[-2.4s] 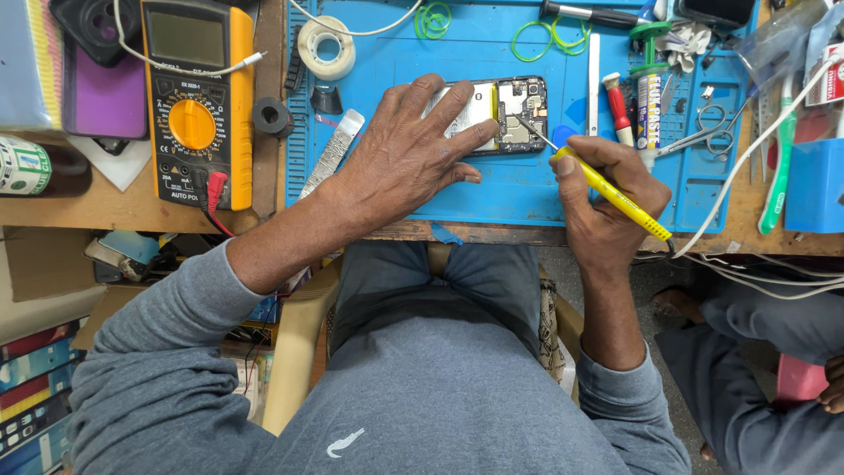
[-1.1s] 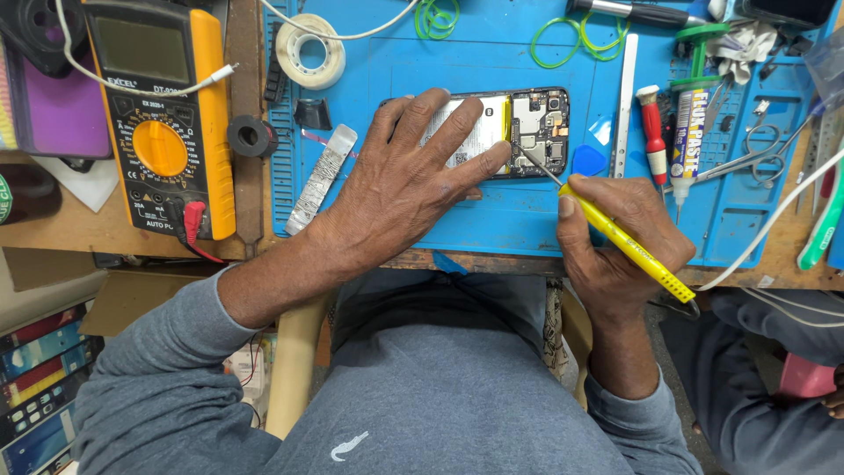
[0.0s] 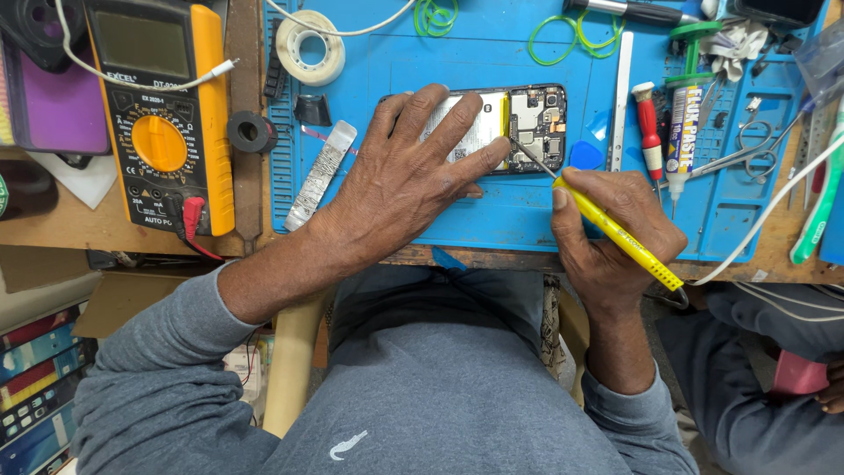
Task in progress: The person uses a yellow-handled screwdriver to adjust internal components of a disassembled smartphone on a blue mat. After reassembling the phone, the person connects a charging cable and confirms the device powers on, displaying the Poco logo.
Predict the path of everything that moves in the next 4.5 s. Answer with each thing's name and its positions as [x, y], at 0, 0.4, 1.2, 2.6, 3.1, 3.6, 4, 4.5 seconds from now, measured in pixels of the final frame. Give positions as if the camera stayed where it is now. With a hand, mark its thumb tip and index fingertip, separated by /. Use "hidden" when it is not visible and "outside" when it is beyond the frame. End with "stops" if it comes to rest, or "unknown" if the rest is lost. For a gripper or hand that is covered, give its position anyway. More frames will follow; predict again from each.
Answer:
yellow-handled soldering iron: [599, 218] [605, 220] [596, 219] [611, 214] [614, 212] [639, 199] [554, 222] [529, 160]
opened smartphone with white battery: [472, 131] [472, 131] [472, 131] [472, 131] [472, 131] [472, 131] [478, 148] [462, 136]
left hand: [473, 194]/[506, 139] [472, 195]/[505, 139] [473, 196]/[506, 140] [472, 204]/[506, 148] [471, 206]/[509, 145] [408, 176]/[388, 76] [421, 202]/[394, 122] [423, 240]/[410, 178]
right hand: [557, 185]/[571, 172] [560, 185]/[574, 177] [554, 186]/[569, 175] [570, 181]/[583, 176] [576, 184]/[589, 171] [607, 164]/[617, 150] [524, 213]/[551, 169] [507, 166]/[523, 117]

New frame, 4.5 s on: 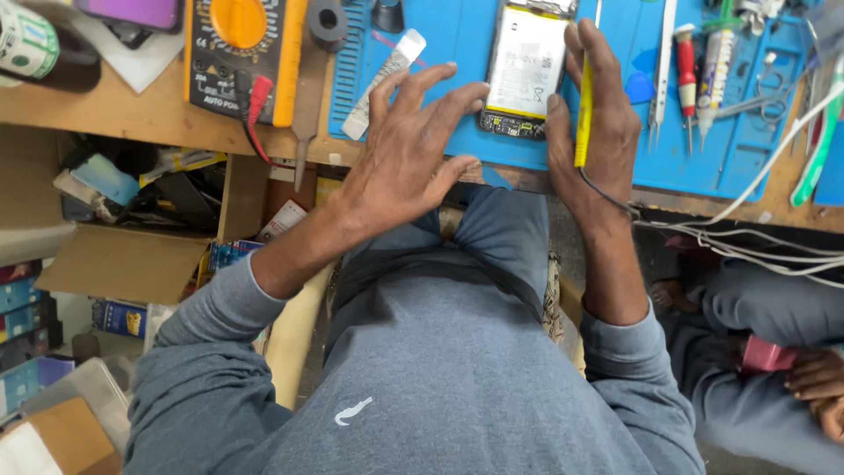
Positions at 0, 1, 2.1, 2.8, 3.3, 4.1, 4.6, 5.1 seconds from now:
yellow-handled soldering iron: [587, 82] [701, 190] [698, 159] [690, 158] [691, 158] [692, 157] stops
opened smartphone with white battery: [527, 55] [559, 73] [515, 84] stops
left hand: [473, 162]/[480, 84] [537, 150]/[616, 43] [531, 142]/[569, 94] [532, 144]/[569, 96] stops
right hand: [559, 95]/[594, 31] [695, 199]/[716, 147] [666, 136]/[665, 133] [655, 136]/[657, 128] [653, 137]/[657, 128] [658, 134]/[660, 130] [657, 132]/[658, 128] [665, 133]/[663, 130]

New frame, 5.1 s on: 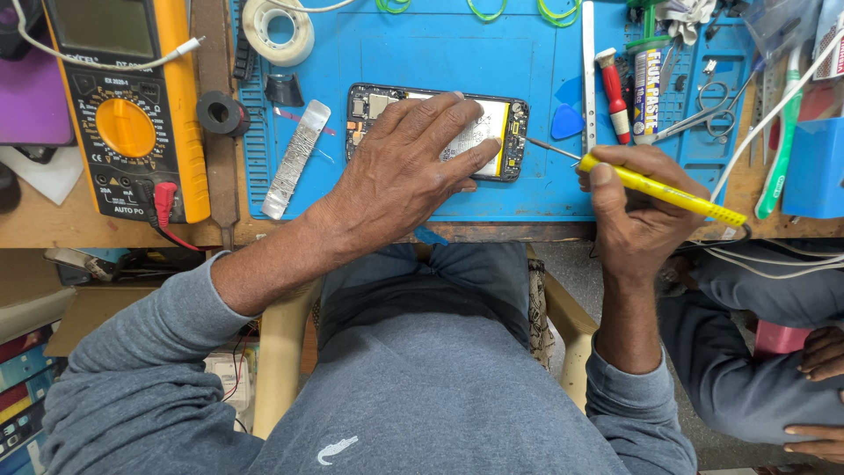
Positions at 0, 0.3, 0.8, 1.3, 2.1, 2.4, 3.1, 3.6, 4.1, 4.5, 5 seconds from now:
left hand: [468, 187]/[493, 143] [468, 189]/[494, 141] [468, 187]/[496, 140] [469, 191]/[500, 132] [475, 196]/[496, 139] [473, 197]/[496, 139] [485, 201]/[497, 141] stops

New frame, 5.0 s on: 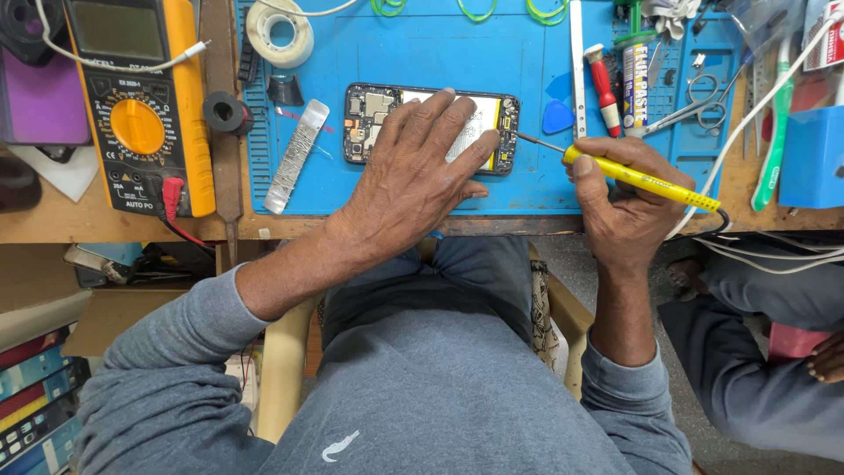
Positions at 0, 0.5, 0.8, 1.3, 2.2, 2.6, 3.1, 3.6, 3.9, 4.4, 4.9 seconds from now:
yellow-handled soldering iron: [620, 172] [620, 172] [619, 172] [620, 171] [624, 171] [621, 170] [621, 175] [611, 158] [626, 174] [614, 192] [606, 189]
right hand: [581, 154]/[584, 145] [580, 155]/[584, 147] [581, 154]/[585, 145] [582, 153]/[585, 144] [590, 150]/[592, 142] [587, 150]/[589, 142] [582, 155]/[584, 147] [576, 149]/[582, 118] [604, 159]/[604, 123] [579, 166]/[586, 159] [573, 166]/[578, 158]

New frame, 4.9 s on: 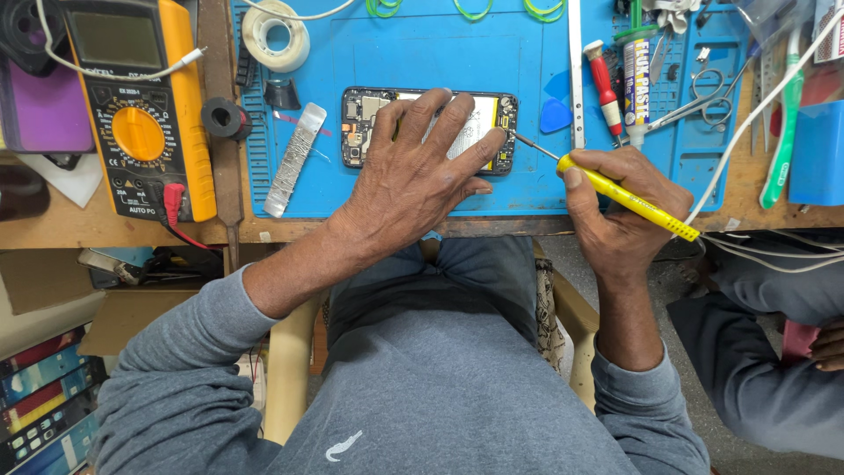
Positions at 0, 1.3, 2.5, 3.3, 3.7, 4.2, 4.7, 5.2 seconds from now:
yellow-handled soldering iron: [608, 187] [661, 135] [640, 136] [643, 136] stops
left hand: [488, 193]/[500, 135] [487, 191]/[499, 140] [489, 192]/[501, 140] [489, 193]/[500, 140] [486, 192]/[494, 138] [486, 190]/[483, 139] [483, 191]/[491, 143] [486, 190]/[488, 136]
right hand: [574, 164]/[578, 156] [619, 117]/[613, 119] [599, 122]/[595, 126] [602, 122]/[600, 124] stops

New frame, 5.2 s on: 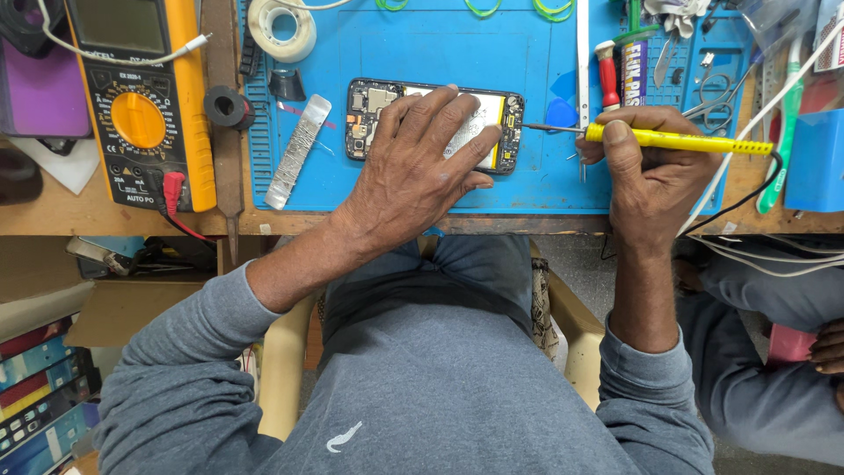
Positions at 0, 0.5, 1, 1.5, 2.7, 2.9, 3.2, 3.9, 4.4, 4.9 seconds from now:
yellow-handled soldering iron: [649, 137] [651, 137] [620, 163] [467, 140] [575, 161] [784, 306] outside outside outside hidden
left hand: [487, 188]/[492, 133] [491, 186]/[493, 131] [400, 175]/[379, 115] [407, 177]/[386, 125] [399, 183]/[378, 131] [362, 191]/[351, 145] [352, 159]/[329, 117] [344, 115]/[333, 40] [361, 148]/[344, 80] [400, 157]/[371, 85]
right hand: [611, 122]/[608, 125] [616, 121]/[610, 123] [577, 152]/[581, 120] [424, 201]/[441, 134] [525, 213]/[557, 144] [779, 322]/[833, 265] outside outside outside outside

